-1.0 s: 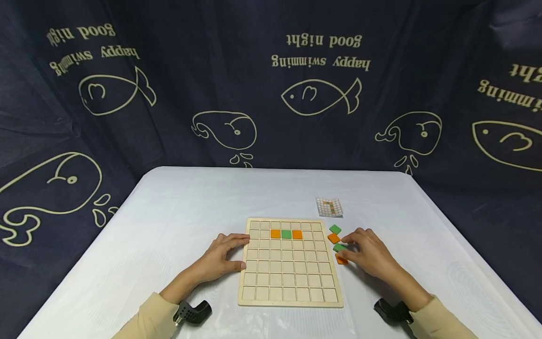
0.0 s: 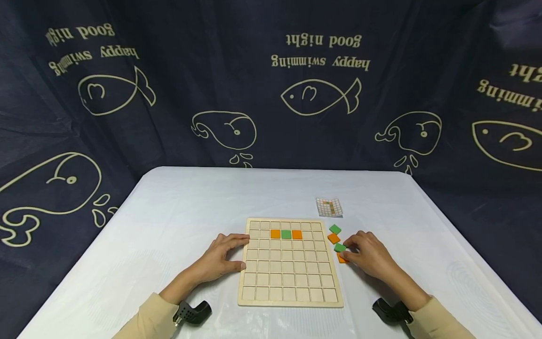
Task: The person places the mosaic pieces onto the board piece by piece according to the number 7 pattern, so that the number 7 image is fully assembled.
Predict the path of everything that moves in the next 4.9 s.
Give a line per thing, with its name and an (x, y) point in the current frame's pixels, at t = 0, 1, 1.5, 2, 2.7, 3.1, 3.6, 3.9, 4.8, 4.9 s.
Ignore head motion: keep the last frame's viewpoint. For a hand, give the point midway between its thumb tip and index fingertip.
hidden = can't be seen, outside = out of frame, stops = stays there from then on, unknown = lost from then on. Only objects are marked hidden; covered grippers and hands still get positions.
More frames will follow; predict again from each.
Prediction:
green square tile: (340, 248) (337, 246) (329, 243) (320, 241) (307, 240) (302, 240) (299, 240) stops
right hand: (345, 253) (342, 250) (333, 246) (325, 243) (311, 242) (305, 243) (302, 243) (301, 243) (300, 247) (300, 247)

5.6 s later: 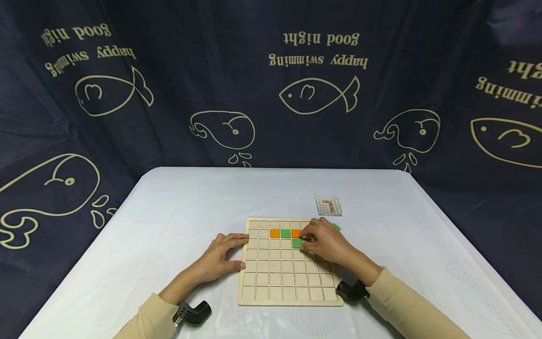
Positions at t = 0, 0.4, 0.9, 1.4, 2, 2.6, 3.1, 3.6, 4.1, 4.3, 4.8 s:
right hand: (301, 244) (305, 241) (316, 240) (328, 244) (339, 252) (346, 256) stops

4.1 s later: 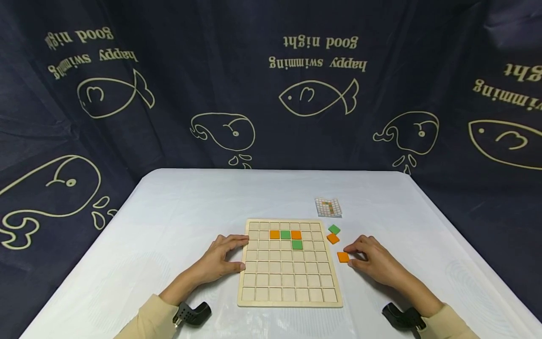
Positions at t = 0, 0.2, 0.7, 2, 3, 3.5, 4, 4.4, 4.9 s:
orange square tile: (343, 257) (344, 257) (343, 255) (320, 251) (301, 252) stops
right hand: (348, 259) (348, 259) (348, 257) (325, 252) (305, 255) stops

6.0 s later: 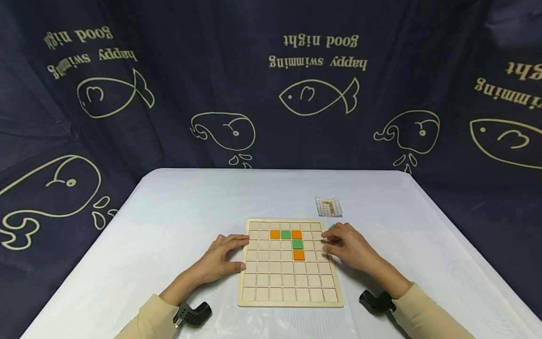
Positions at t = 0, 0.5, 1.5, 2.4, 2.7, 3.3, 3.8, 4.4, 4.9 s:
right hand: (324, 244) (334, 238) (340, 230) (337, 231) (339, 232) (343, 234) (344, 233) (343, 235) (336, 240)

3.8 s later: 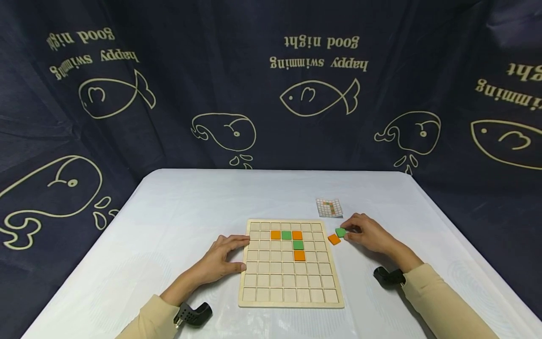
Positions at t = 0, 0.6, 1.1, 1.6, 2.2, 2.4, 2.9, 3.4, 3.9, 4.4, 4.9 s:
green square tile: (340, 233) (340, 234) (333, 238) (327, 243) (317, 253) (315, 256) (308, 261) (304, 264) (301, 266) stops
right hand: (344, 234) (343, 236) (337, 240) (330, 247) (321, 256) (318, 259) (311, 263) (308, 267) (305, 268) stops

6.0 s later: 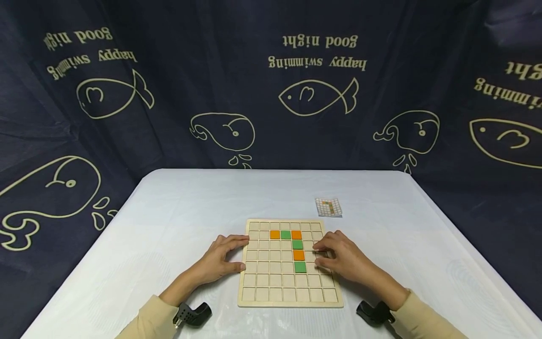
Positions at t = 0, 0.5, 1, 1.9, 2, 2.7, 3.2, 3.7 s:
right hand: (315, 257) (323, 251) (330, 246) (335, 240) (335, 240) (336, 241) stops

